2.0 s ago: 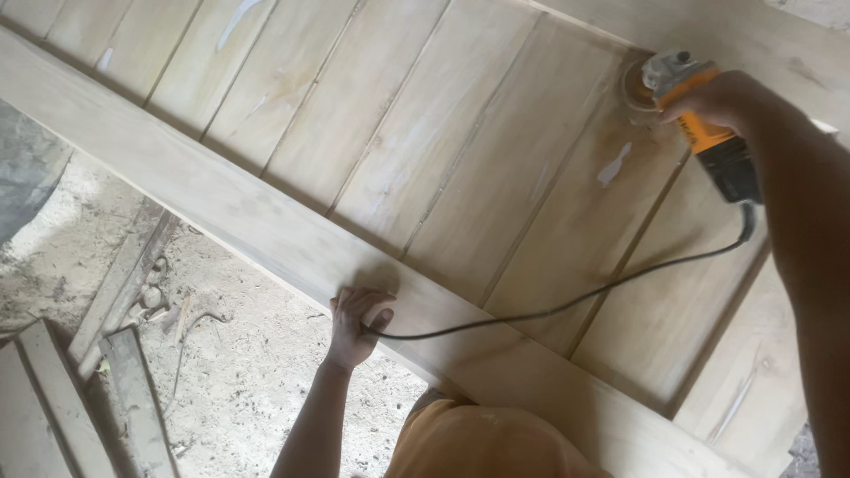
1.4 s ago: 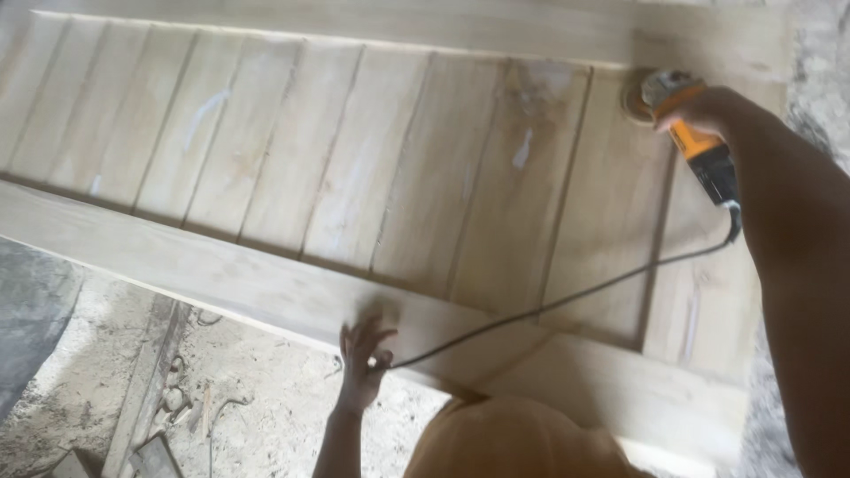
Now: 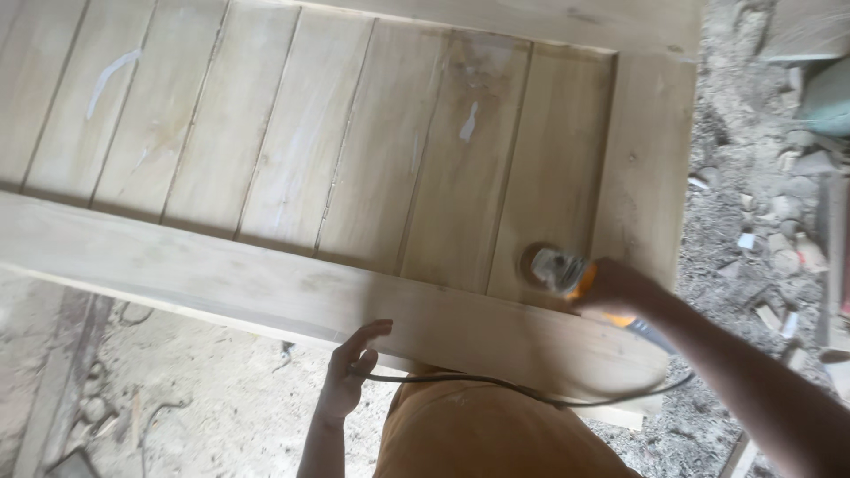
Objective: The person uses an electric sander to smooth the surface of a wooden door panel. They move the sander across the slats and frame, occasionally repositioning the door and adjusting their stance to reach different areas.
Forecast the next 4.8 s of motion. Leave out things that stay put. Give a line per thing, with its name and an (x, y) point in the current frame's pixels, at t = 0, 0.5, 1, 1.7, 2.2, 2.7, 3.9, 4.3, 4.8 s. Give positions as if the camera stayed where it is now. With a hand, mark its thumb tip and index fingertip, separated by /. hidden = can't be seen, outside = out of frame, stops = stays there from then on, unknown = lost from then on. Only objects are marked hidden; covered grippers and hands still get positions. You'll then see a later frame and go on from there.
orange electric sander: (598, 292) (630, 104) (584, 86) (543, 303) (602, 174) (619, 118) (599, 151) (609, 132) (565, 266)
black power cord: (529, 393) (566, 272) (557, 270) (430, 375) (512, 332) (508, 306) (456, 252) (442, 253) (407, 350)
left hand: (376, 348)/(388, 328) (426, 378)/(423, 367) (424, 406)/(420, 390) (288, 416)/(283, 404) (354, 420)/(350, 401) (336, 437)/(336, 422) (296, 280)/(296, 276) (264, 273)/(269, 292) (272, 267)/(264, 295)
right hand: (576, 306)/(584, 287) (599, 109)/(613, 97) (560, 83)/(568, 69) (525, 320)/(541, 300) (576, 180)/(587, 171) (586, 118)/(603, 103) (584, 153)/(575, 142) (583, 127)/(592, 123) (543, 263)/(555, 255)

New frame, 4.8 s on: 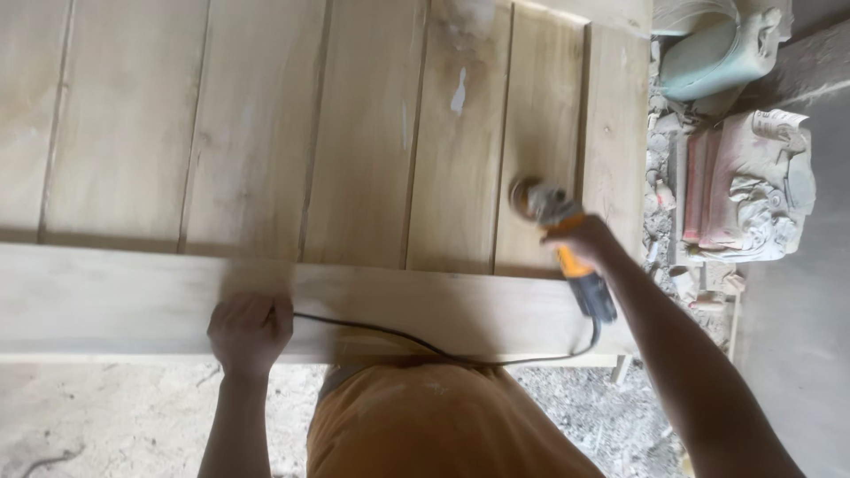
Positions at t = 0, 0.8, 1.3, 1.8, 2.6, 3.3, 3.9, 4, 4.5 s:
orange electric sander: (568, 246) (572, 96) (530, 210) (437, 273) (461, 47) (382, 41) (360, 245) (357, 262) (377, 213)
black power cord: (458, 358) (464, 278) (382, 312) (355, 370) (390, 253) (384, 279) (292, 466) outside (263, 414)
left hand: (273, 291)/(268, 327) (271, 285)/(266, 318) (142, 340)/(178, 359) (168, 312)/(180, 336) (168, 303)/(176, 320) (164, 317)/(177, 334) (21, 425)/(35, 457) (17, 433)/(30, 465) (16, 403)/(19, 446)
right hand: (549, 244)/(556, 235) (549, 93)/(558, 87) (503, 212)/(513, 201) (415, 291)/(426, 268) (434, 50)/(453, 40) (354, 56)/(354, 42) (338, 267)/(356, 242) (335, 284)/(353, 258) (356, 230)/(375, 207)

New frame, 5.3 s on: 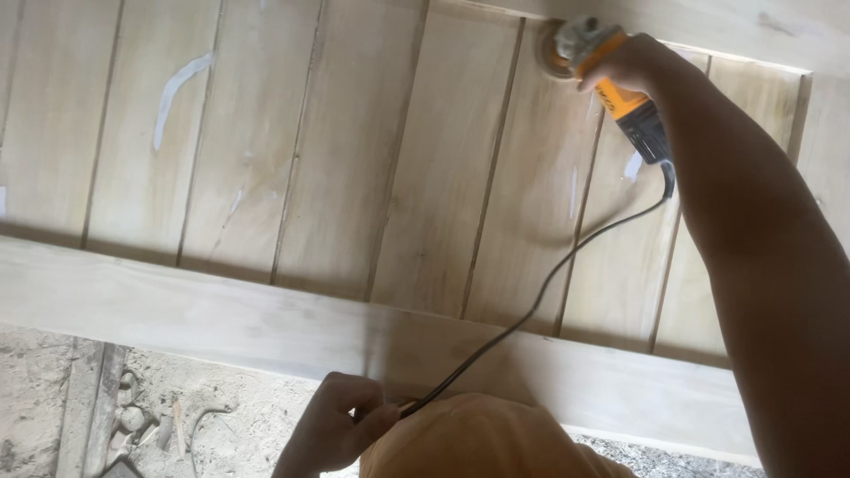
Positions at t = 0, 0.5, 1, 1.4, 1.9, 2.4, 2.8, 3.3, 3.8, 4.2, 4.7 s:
orange electric sander: (615, 88) (589, 241) (557, 340) (575, 229) (607, 187) (543, 329) (576, 232) (633, 106) (597, 298) (602, 348) (548, 345)
black power cord: (538, 303) outside outside (485, 477) (490, 433) outside (459, 464) (530, 365) outside outside outside
left hand: (396, 410)/(366, 422) outside outside outside outside outside outside outside outside outside outside
right hand: (586, 92)/(610, 71) (559, 249)/(578, 234) (532, 346)/(551, 327) (550, 242)/(568, 225) (573, 191)/(597, 178) (515, 338)/(533, 316) (547, 243)/(563, 226) (599, 107)/(628, 92) (566, 303)/(586, 289) (569, 350)/(588, 335) (521, 352)/(543, 334)

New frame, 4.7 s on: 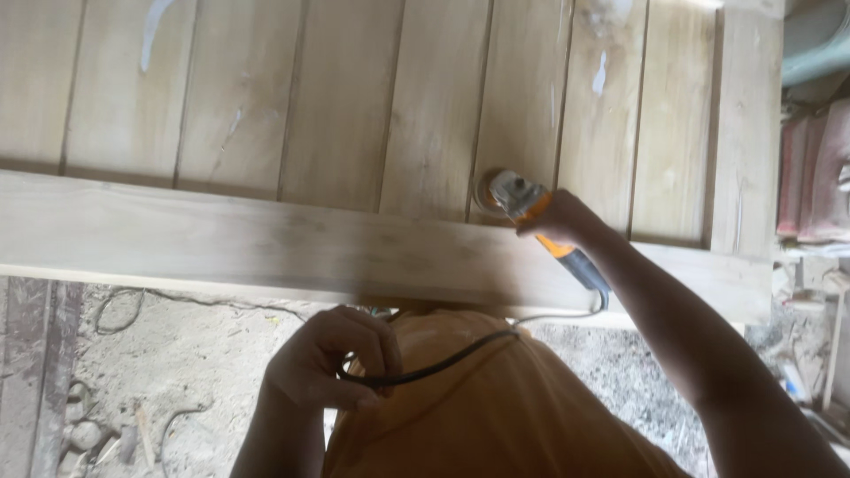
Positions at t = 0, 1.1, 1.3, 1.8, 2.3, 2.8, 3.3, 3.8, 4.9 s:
orange electric sander: (546, 230) (614, 28) (587, 8) (503, 159) (473, 224) (500, 99) outside (463, 47) (449, 224)
black power cord: (485, 340) (598, 176) (558, 145) (383, 308) (319, 338) (345, 252) (405, 161) (323, 224) (281, 350)
left hand: (367, 407)/(365, 388) (487, 256)/(478, 251) (457, 266)/(444, 259) (218, 416)/(205, 408) (175, 348)/(155, 345) (198, 295)/(185, 272) (207, 216)/(223, 244) (70, 297)/(134, 266) (66, 324)/(56, 316)
right hand: (523, 237)/(540, 224) (585, 28)/(598, 21) (560, 11)/outside (478, 168)/(495, 152) (448, 232)/(467, 218) (479, 110)/(478, 102) outside (435, 56)/(454, 45) (425, 227)/(443, 207)

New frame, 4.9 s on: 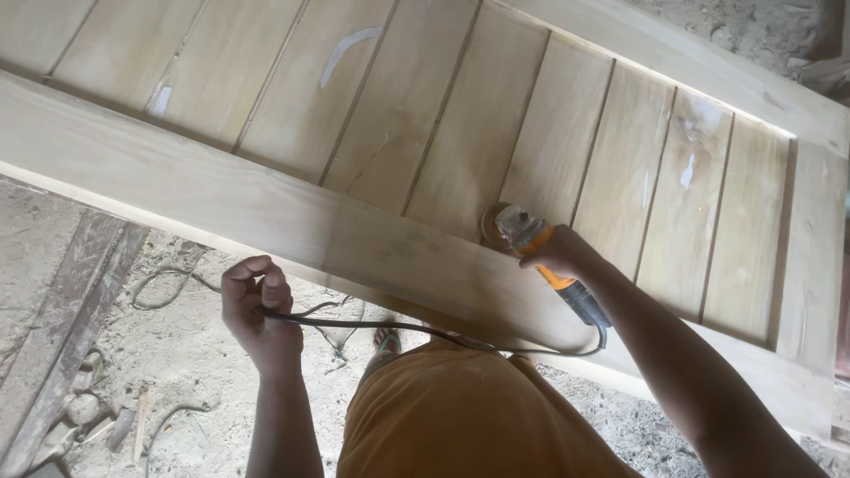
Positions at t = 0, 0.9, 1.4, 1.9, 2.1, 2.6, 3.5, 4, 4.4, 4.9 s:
orange electric sander: (549, 262) (611, 64) (632, 140) (596, 268) (588, 278) (614, 183) (573, 215) (516, 253) (523, 196) (493, 242)
black power cord: (438, 333) (528, 183) (516, 236) (476, 308) (471, 314) (499, 262) (386, 241) (326, 280) (337, 225) (336, 246)
left hand: (278, 268)/(269, 260) (364, 207)/(349, 205) (369, 233)/(338, 205) (358, 230)/(311, 182) (361, 243)/(323, 191) (374, 222)/(347, 177) (239, 170)/(192, 119) (159, 172)/(161, 121) (160, 144)/(163, 102) (202, 148)/(188, 125)
right hand: (527, 260)/(542, 246) (588, 64)/(600, 56) (610, 136)/(619, 134) (571, 271)/(582, 263) (565, 280)/(576, 272) (587, 179)/(600, 174) (544, 212)/(556, 206) (488, 253)/(504, 246) (495, 198)/(513, 196) (465, 244)/(482, 231)

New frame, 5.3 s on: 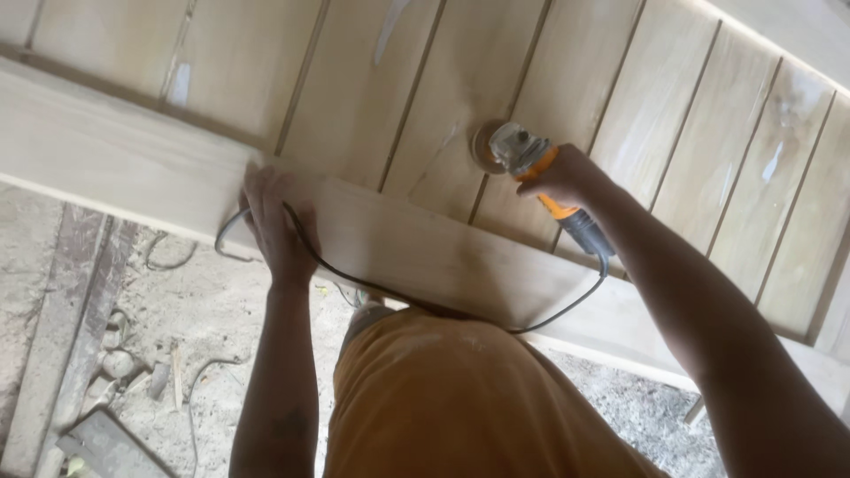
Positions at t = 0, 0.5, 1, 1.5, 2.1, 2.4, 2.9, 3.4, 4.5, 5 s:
orange electric sander: (547, 187) (592, 44) (652, 20) (630, 4) (655, 87) (611, 186) (601, 213) (644, 49) (593, 156) (583, 159)
black power cord: (432, 308) (479, 262) (503, 179) (499, 183) (493, 230) (464, 303) (464, 324) (488, 210) (455, 306) (439, 307)
left hand: (305, 198)/(289, 177) (329, 189)/(299, 175) (336, 189)/(301, 174) (330, 189)/(298, 177) (276, 224)/(281, 192) (248, 246)/(277, 207) (289, 232)/(298, 217) (301, 217)/(303, 202) (250, 228)/(258, 214) (243, 234)/(257, 217)
right hand: (521, 196)/(536, 178) (563, 46)/(580, 34) (626, 16)/(640, 12) (600, 7)/outside (627, 84)/(637, 81) (584, 185)/(600, 179) (574, 208)/(585, 201) (613, 41)/(629, 29) (563, 158)/(566, 147) (555, 159)/(564, 146)

